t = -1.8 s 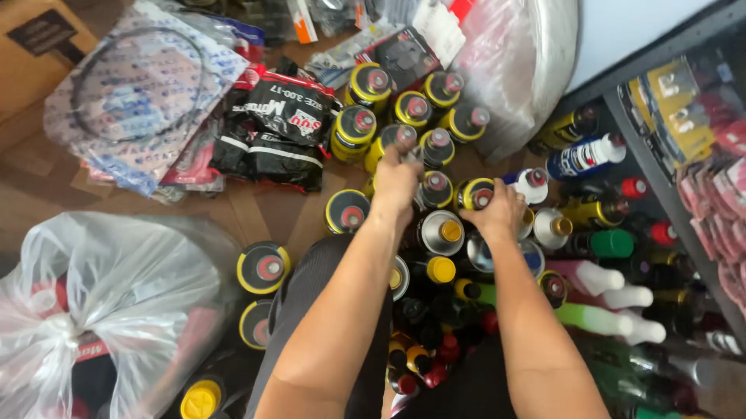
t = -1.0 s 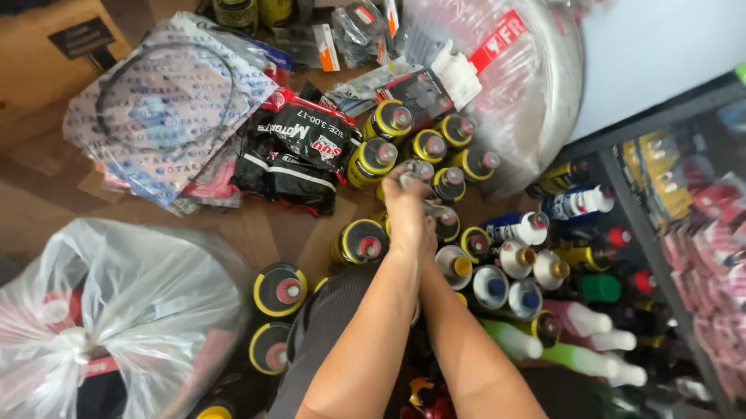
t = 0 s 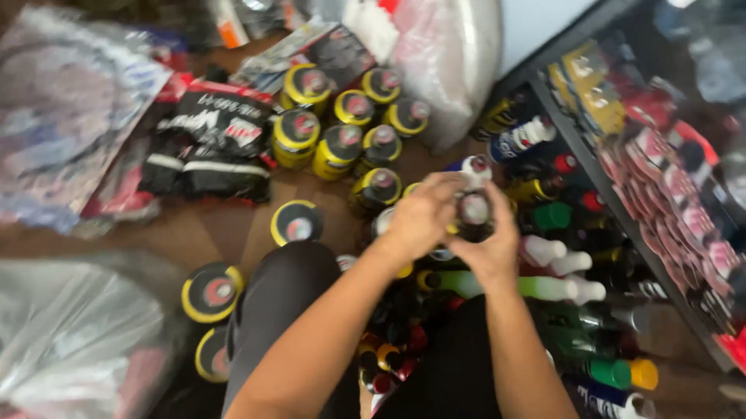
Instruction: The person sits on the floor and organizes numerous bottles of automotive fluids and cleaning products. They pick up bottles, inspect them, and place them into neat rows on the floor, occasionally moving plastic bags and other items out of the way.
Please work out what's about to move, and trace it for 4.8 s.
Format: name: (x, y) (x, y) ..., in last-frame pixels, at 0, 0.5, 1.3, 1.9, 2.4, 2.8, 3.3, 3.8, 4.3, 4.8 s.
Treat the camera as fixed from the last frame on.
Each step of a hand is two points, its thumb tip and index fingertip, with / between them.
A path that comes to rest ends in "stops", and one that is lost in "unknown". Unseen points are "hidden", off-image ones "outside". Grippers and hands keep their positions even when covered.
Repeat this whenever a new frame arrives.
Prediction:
yellow and black sealant bottle: (469, 212) (494, 199) (498, 209) (498, 204) (495, 202) (476, 203) (473, 210) (479, 216) (477, 214) (465, 217)
small white wiping rag: (396, 155) (466, 181) (431, 182) (469, 173) (456, 165) (438, 167) (443, 169) (448, 172) (453, 175) (452, 177)
left hand: (450, 204)/(466, 188) (461, 211)/(474, 195) (478, 233)/(486, 231) (455, 204)/(465, 177) (437, 201)/(435, 172) (407, 188)/(420, 175) (424, 176)/(421, 184) (447, 251)/(444, 183) (451, 246)/(443, 178) (420, 166)/(416, 184)
right hand: (439, 235)/(482, 184) (443, 213)/(485, 179) (423, 246)/(483, 167) (430, 231)/(484, 170) (428, 223)/(481, 171) (420, 226)/(471, 172) (435, 237)/(464, 178) (429, 248)/(465, 179) (432, 243)/(466, 186) (421, 247)/(453, 186)

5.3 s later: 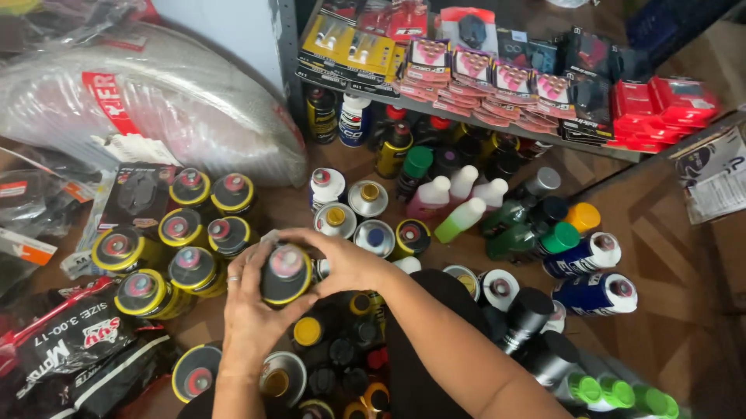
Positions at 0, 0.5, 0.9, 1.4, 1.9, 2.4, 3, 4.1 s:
yellow and black sealant bottle: (287, 275) (288, 274) (280, 272) (162, 289) (64, 367) (125, 418) outside outside
yellow and black sealant bottle: (196, 271) (196, 271) (196, 271) (196, 271) (196, 271) (196, 271) (196, 271) (234, 270)
small white wiping rag: (269, 237) (256, 245) hidden hidden hidden hidden hidden (201, 207)
left hand: (312, 302)/(269, 244) (302, 307)/(239, 247) (294, 298)/(235, 257) (218, 274)/(129, 266) (133, 351)/(32, 360) outside/(107, 412) (164, 219)/(162, 216) (246, 297)/(202, 230)
right hand: (316, 300)/(280, 235) (315, 301)/(274, 241) (299, 301)/(270, 240) (312, 282)/(296, 229) (314, 294)/(288, 248) (313, 301)/(291, 261) (329, 329)/(305, 290) (270, 326)/(259, 233)

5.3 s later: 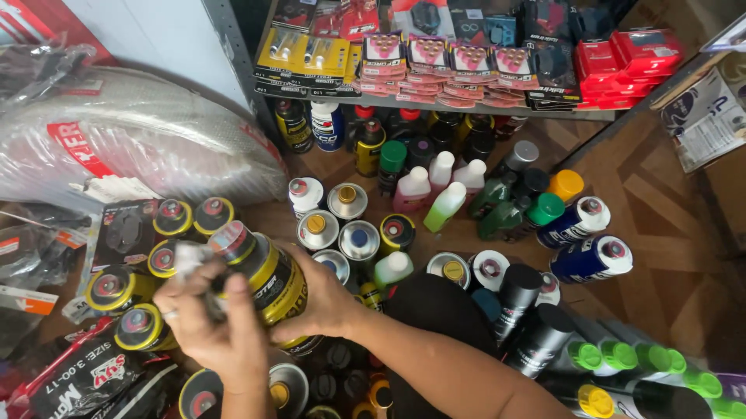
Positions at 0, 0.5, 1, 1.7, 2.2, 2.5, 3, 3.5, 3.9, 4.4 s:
yellow and black sealant bottle: (266, 283) (342, 209) (304, 242) (256, 297) (132, 352) (161, 318) (238, 343) stops
yellow and black sealant bottle: (145, 329) (145, 329) (145, 329) (145, 329) (145, 329) (145, 329) (145, 329) (152, 290) (114, 294) (239, 298)
small white wiping rag: (192, 258) (285, 251) (260, 246) (216, 238) (108, 302) (132, 284) hidden hidden hidden (162, 255)
left hand: (240, 280)/(220, 269) (347, 276)/(299, 246) (253, 267)/(285, 240) (311, 322)/(243, 242) (216, 329)/(136, 304) (209, 308)/(151, 289) (254, 324)/(228, 315) (178, 301)/(131, 280) (164, 294)/(103, 257) (266, 306)/(185, 249)
right hand: (278, 339)/(264, 249) (334, 229)/(354, 187) (301, 293)/(305, 212) (290, 343)/(279, 261) (271, 333)/(243, 263) (281, 317)/(262, 257) (295, 336)/(271, 282) (303, 353)/(273, 310) (273, 333)/(248, 282) (300, 307)/(287, 258)

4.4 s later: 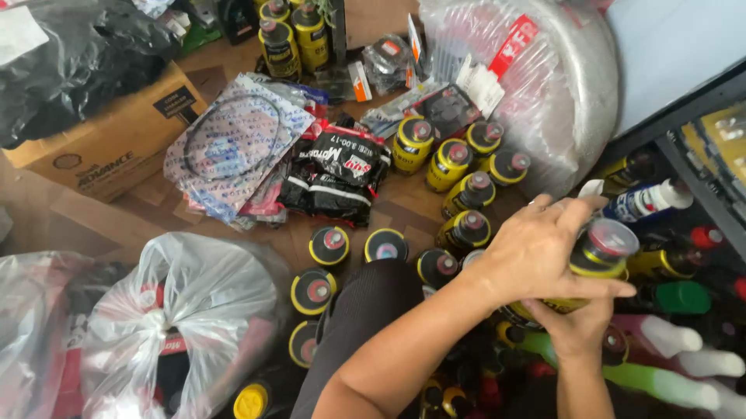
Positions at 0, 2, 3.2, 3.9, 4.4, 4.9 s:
yellow and black sealant bottle: (589, 265) (610, 292) (541, 267) (421, 152) (443, 202) (416, 214)
small white wiping rag: (591, 190) hidden (549, 202) hidden hidden hidden
left hand: (620, 296)/(597, 201) (581, 256)/(579, 273) (565, 300)/(568, 212) (447, 182)/(412, 146) (453, 218)/(445, 179) (449, 208)/(450, 195)
right hand: (531, 302)/(564, 265) (652, 285)/(607, 315) (512, 295)/(575, 246) (515, 273)/(553, 232) (497, 287)/(516, 244) (493, 291)/(505, 251)

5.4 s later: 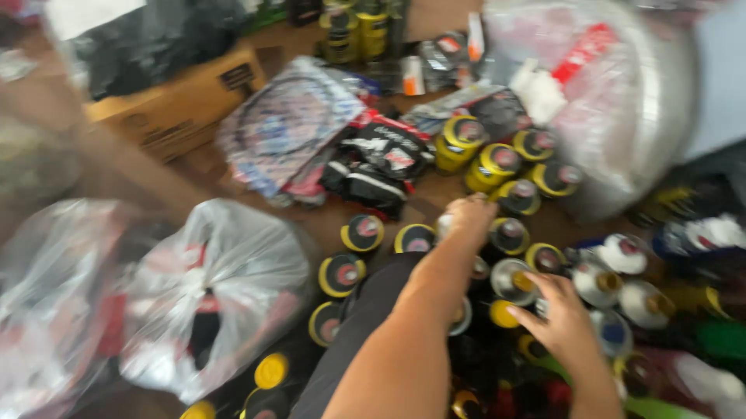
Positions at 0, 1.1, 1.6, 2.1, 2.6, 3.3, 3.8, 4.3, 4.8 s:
yellow and black sealant bottle: (518, 198) (542, 184) (676, 211) (629, 316) (728, 304) (700, 310) (620, 314) (562, 314) (561, 238)
small white wiping rag: (445, 223) hidden hidden (597, 227) (734, 254) (608, 265) (566, 248) (524, 232) (482, 215)
left hand: (482, 216)/(482, 211) (522, 199)/(535, 173) (605, 239)/(657, 192) (679, 309)/(683, 286) (734, 351)/(745, 266) (626, 271)/(632, 288) (644, 294)/(634, 269) (603, 302)/(588, 266) (576, 260)/(556, 200)
right hand: (513, 311)/(526, 274) (516, 387)/(532, 339) (577, 307)/(675, 275) (567, 320)/(612, 291) (694, 303)/(712, 296) (672, 331)/outside (632, 333)/(636, 302) (558, 306)/(562, 287) (522, 301)/(549, 277)

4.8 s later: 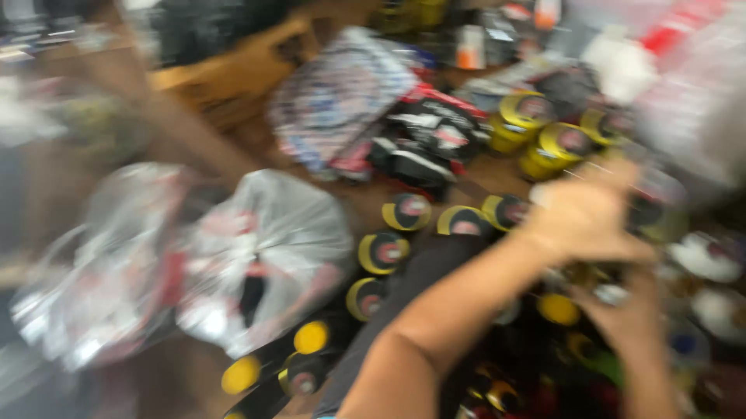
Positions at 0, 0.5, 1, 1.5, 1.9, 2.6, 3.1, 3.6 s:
yellow and black sealant bottle: (629, 227) (574, 131) (488, 170) (475, 163) stops
yellow and black sealant bottle: (520, 120) (520, 120) (520, 120) (547, 97) (539, 109) (605, 107) (612, 253) (641, 244)
small white wiping rag: (540, 194) (510, 126) hidden hidden hidden hidden hidden hidden
left hand: (649, 252)/(633, 183) (582, 161)/(577, 99) (501, 178)/(500, 138) (532, 119)/(548, 84) (528, 127)/(541, 84) (604, 136)/(606, 55) (651, 259)/(637, 212) (644, 260)/(626, 247)
right hand: (572, 292)/(609, 269) (548, 302)/(586, 273) (541, 298)/(584, 266) (541, 299)/(585, 266) (543, 297)/(585, 266) (539, 296)/(584, 263) (582, 274)/(631, 215) (617, 255)/(668, 231)

